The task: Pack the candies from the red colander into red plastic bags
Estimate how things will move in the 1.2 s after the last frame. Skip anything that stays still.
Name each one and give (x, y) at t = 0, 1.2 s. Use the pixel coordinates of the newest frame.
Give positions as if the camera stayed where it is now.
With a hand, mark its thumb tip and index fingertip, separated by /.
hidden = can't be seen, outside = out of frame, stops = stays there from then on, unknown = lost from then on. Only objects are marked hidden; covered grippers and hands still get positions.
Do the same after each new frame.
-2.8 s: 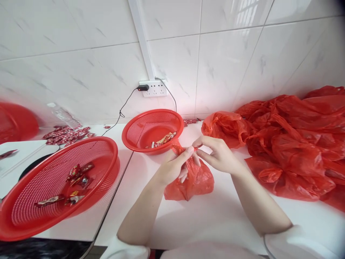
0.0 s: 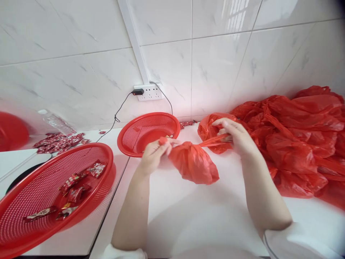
red plastic bag of candies: (194, 163) (298, 86)
left hand: (167, 140)/(165, 156) (168, 153)/(169, 151)
right hand: (222, 122)/(214, 126) (318, 104)/(321, 81)

